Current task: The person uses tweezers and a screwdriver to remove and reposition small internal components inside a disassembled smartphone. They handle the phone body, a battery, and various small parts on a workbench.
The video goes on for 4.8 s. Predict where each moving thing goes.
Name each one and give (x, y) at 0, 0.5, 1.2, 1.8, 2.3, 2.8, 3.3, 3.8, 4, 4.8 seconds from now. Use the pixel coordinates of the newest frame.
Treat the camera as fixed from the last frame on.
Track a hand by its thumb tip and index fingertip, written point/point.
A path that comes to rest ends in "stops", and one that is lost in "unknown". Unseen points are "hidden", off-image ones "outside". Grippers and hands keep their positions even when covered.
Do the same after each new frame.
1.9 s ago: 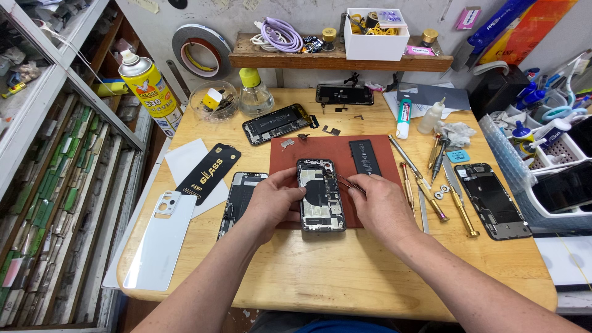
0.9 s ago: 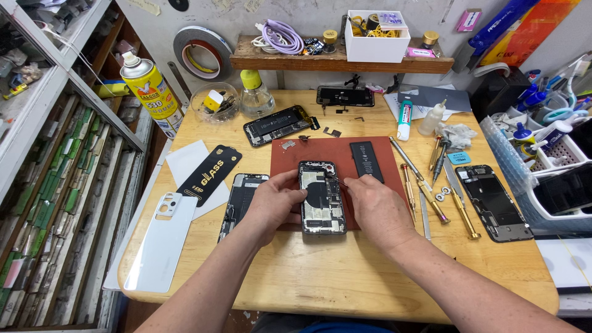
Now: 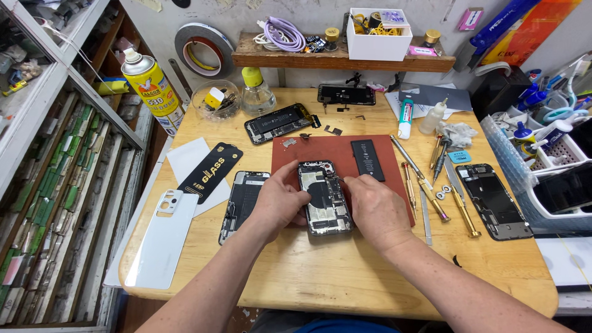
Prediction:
black tweezers: (342, 180) (353, 179) (359, 179) (357, 182) (359, 179) (358, 178) (361, 180) (362, 184) (362, 184) (364, 189)
left hand: (309, 199)/(295, 161) (309, 200)/(295, 163) (309, 201)/(304, 171) (310, 199)/(306, 169) (310, 200)/(305, 170) (309, 202)/(306, 170) (310, 202)/(304, 170) (309, 201)/(302, 169) stops
right hand: (354, 190)/(348, 180) (359, 186)/(355, 178) (359, 183)/(354, 178) (360, 185)/(354, 179) (361, 183)/(356, 179) (361, 182)/(356, 175) (365, 184)/(361, 176) (366, 187)/(361, 183) (369, 187)/(364, 184) (370, 196)/(363, 193)

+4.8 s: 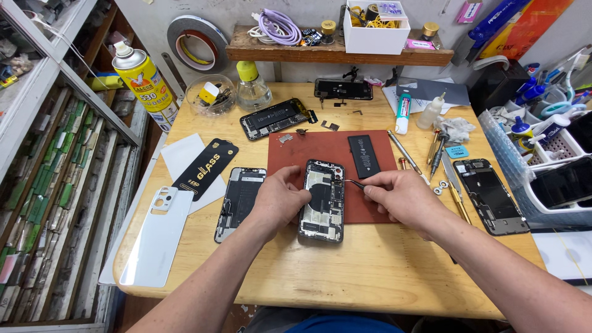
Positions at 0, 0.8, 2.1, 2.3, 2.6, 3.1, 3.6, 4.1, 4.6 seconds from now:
opened smartphone body with exposed internals: (322, 200) (324, 190) (309, 209) stops
black tweezers: (361, 185) (368, 185) (342, 186) (343, 188) (342, 188) (341, 187) (337, 187) (343, 185) (346, 186)
left hand: (307, 199)/(296, 168) (302, 190)/(302, 173) (326, 190)/(294, 176) (322, 185)/(294, 179) (321, 179)/(294, 179) (319, 177)/(293, 175) (317, 176)/(293, 177) (317, 187)/(314, 172) (321, 187)/(315, 182)
right hand: (367, 192)/(360, 190) (373, 192)/(375, 184) (337, 190)/(337, 188) (337, 191)/(339, 189) (337, 194)/(338, 190) (338, 193)/(339, 192) (336, 189)/(337, 192) (345, 190)/(343, 195) (343, 192)/(343, 184)

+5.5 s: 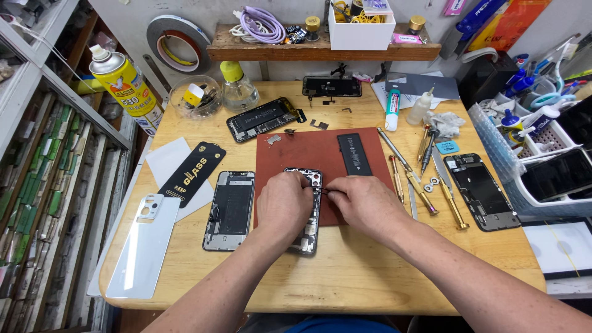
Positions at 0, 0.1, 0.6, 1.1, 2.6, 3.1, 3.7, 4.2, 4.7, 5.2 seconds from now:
right hand: (332, 195)/(329, 191) (332, 194)/(328, 189) (334, 187)/(331, 186) (331, 183)/(328, 182) (331, 194)/(329, 187) (333, 187)/(329, 184) (327, 178)/(329, 181) (328, 177)/(333, 179) (329, 178)/(331, 179) (332, 180)/(331, 180)

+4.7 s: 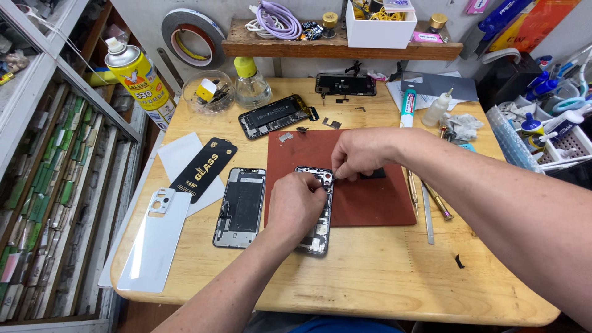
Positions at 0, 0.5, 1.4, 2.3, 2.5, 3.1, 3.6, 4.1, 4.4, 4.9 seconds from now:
black tweezers: (336, 179) (336, 179) (346, 192) (331, 190) (328, 186) (324, 190) (321, 187) (321, 181) stops
left hand: (322, 189)/(320, 187) (323, 193)/(321, 190) (325, 188)/(314, 193) (308, 191)/(303, 194) (301, 182)/(290, 182) (291, 190)/(279, 171) (301, 189)/(307, 182) (300, 191)/(299, 182) (301, 191)/(300, 180) (307, 180)/(298, 181)
right hand: (338, 178)/(341, 179) (342, 180)/(341, 180) (333, 202)/(338, 199) (328, 200)/(326, 195) (332, 197)/(329, 192) (330, 203)/(323, 186) (328, 195)/(331, 190) (328, 186)/(331, 186) stops

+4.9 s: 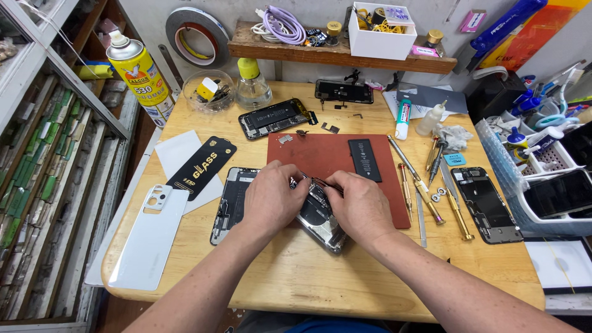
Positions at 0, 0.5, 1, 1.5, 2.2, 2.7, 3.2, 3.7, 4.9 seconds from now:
left hand: (307, 182)/(298, 183) (309, 176)/(294, 177) (309, 179)/(290, 177) (310, 180)/(280, 169) stops
right hand: (326, 188)/(329, 184) (327, 192)/(328, 189) (325, 192)/(328, 188) (325, 193)/(327, 189) (321, 193)/(325, 192) (320, 197)/(325, 193) (318, 196)/(322, 196) (318, 199)/(324, 196) (326, 200)/(322, 195)

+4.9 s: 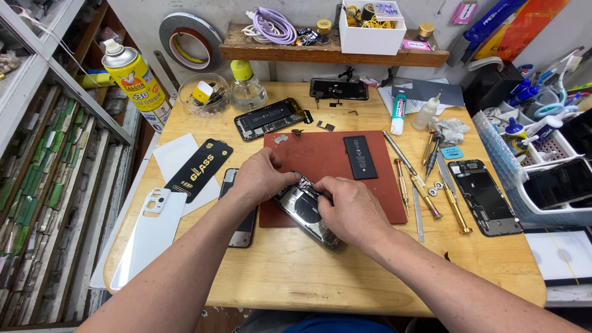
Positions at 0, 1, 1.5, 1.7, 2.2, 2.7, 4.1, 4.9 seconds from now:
opened smartphone body with exposed internals: (310, 208) (308, 208) (308, 208) (310, 209) (307, 210) (306, 206) (334, 166) (327, 171)
black tweezers: (318, 191) (315, 187) (317, 186) (320, 184) (333, 176) (372, 205) stops
left hand: (299, 180)/(275, 167) (294, 181)/(283, 171) (296, 178)/(281, 167) (275, 185)/(266, 179) (295, 221)/(300, 234) (300, 213)/(300, 221) (311, 159)/(311, 125) (300, 167)/(300, 137)
right hand: (322, 198)/(319, 193) (322, 193)/(318, 188) (322, 191)/(319, 186) (325, 191)/(322, 184) (337, 196)/(336, 186) (328, 200)/(326, 189) (358, 130)/(359, 130) (363, 134)/(356, 131)

